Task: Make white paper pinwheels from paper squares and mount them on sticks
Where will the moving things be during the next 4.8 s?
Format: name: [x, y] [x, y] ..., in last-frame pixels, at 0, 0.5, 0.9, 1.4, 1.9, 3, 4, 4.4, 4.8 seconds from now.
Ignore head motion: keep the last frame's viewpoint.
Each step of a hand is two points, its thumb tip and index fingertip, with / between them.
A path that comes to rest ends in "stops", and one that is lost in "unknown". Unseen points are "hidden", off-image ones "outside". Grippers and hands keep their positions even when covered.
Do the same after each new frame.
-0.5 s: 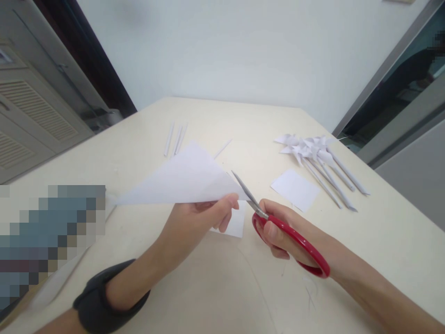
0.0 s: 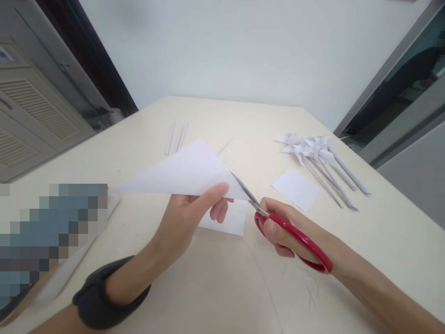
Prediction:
red-handled scissors: [272, 220] [272, 219] [271, 219] [266, 222] [265, 223] [271, 223] [273, 200] [272, 204] [271, 206]
diagonally folded white paper square: [192, 173] [197, 182] [199, 180] [200, 182] [195, 183] [215, 197] [244, 228] [238, 216] [239, 225]
left hand: [226, 187]/[213, 213] [231, 191]/[217, 220] [232, 191]/[217, 220] [228, 191]/[216, 219] [221, 185]/[209, 214] [239, 202]/[226, 232] [248, 222]/[258, 215] [238, 191]/[238, 196] [230, 183]/[232, 193]

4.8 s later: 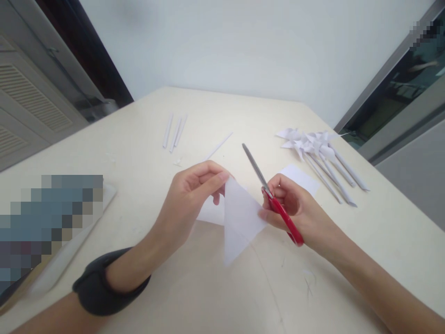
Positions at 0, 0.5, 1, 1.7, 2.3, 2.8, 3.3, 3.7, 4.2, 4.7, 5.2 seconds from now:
red-handled scissors: [273, 199] [281, 187] [292, 192] [261, 224] [260, 223] [271, 189] [271, 194] [276, 192] stops
diagonally folded white paper square: [239, 218] [236, 246] [223, 242] [230, 254] [233, 256] [240, 246] [234, 226] [246, 205] [258, 193] [257, 210] [244, 197]
left hand: [231, 176]/[232, 186] [245, 191]/[238, 213] [227, 187]/[223, 206] [234, 191]/[227, 216] [238, 193]/[228, 218] [242, 191]/[232, 215] [238, 188]/[237, 198] [246, 192]/[242, 181] [250, 194]/[252, 185] [256, 210]/[256, 211] [257, 207]/[265, 210]
right hand: [257, 216]/[272, 203] [264, 199]/[280, 196] [317, 201]/[270, 220] [245, 241]/[262, 249] [244, 241]/[266, 251] [266, 200]/[278, 212] [273, 195]/[273, 197] [253, 216]/[273, 228] [267, 193]/[280, 211] [262, 199]/[261, 197] [270, 201]/[245, 186]

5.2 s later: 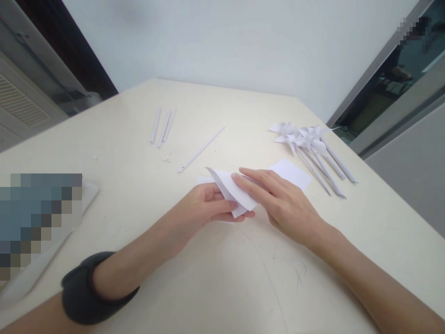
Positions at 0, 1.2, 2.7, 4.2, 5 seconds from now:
diagonally folded white paper square: [235, 192] [246, 203] [254, 196] [248, 184] [262, 206]
left hand: [248, 202]/[256, 204] [253, 215]/[254, 205] [248, 220]/[244, 221] [240, 201]/[233, 209] [250, 224]/[243, 230]
right hand: [261, 195]/[236, 181] [249, 216]/[250, 203] [258, 190]/[266, 198] [266, 184]/[279, 199] [268, 186]/[262, 197]

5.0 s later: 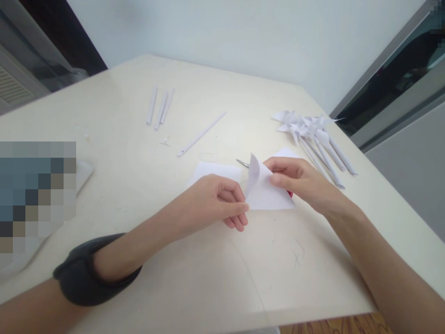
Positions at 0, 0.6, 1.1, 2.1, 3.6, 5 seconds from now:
diagonally folded white paper square: [265, 190] [266, 202] [273, 214] [255, 172] [247, 183] [251, 188]
left hand: [252, 208]/[245, 213] [252, 221]/[246, 227] [249, 220]/[246, 228] [240, 191]/[233, 196] [234, 172]/[234, 179] [240, 183]/[242, 191]
right hand: [273, 170]/[265, 182] [263, 172]/[269, 180] [269, 164]/[275, 176] [264, 167]/[284, 184] [268, 172]/[269, 168] [266, 182]/[259, 187]

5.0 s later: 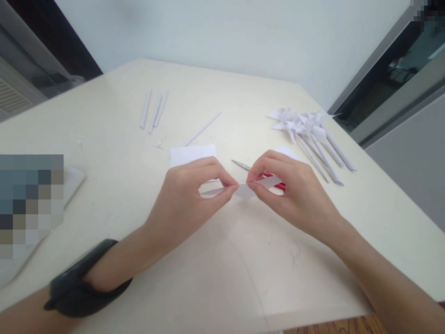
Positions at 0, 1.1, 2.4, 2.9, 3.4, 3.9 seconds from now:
diagonally folded white paper square: [243, 189] [243, 184] [241, 179] [243, 185] [249, 174] [245, 189]
left hand: [232, 185]/[235, 193] [221, 176]/[226, 180] [222, 176]/[228, 183] [229, 181]/[235, 185] [212, 159]/[217, 152] [229, 185]/[236, 191]
right hand: [259, 183]/[252, 189] [266, 175]/[264, 179] [287, 158]/[284, 159] [257, 181]/[258, 185] [277, 166]/[277, 169] [261, 184]/[255, 188]

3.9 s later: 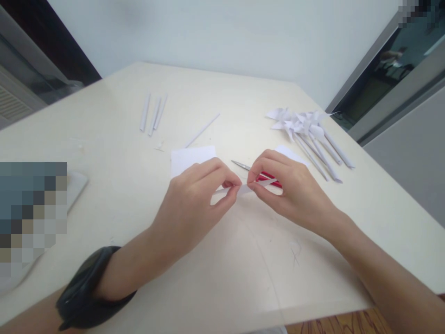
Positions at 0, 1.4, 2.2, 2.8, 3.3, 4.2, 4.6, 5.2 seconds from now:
red-handled scissors: [264, 177] [264, 177] [264, 177] [264, 177] [264, 177] [264, 177] [262, 176] [280, 152]
diagonally folded white paper square: [245, 188] [245, 191] [247, 194] [234, 186] [244, 180] [245, 199] [208, 168] [184, 140]
left hand: [229, 185]/[236, 190] [232, 188]/[241, 193] [238, 187]/[245, 183] [235, 170]/[242, 172] [245, 182]/[245, 159] [236, 184]/[240, 174] [203, 146]/[201, 155] [165, 132]/[162, 129]
right hand: [260, 183]/[254, 187] [257, 189]/[253, 193] [258, 184]/[258, 184] [255, 196]/[244, 197] [253, 184]/[270, 188] [263, 157]/[269, 171] [270, 183]/[280, 184] [277, 156]/[277, 175]

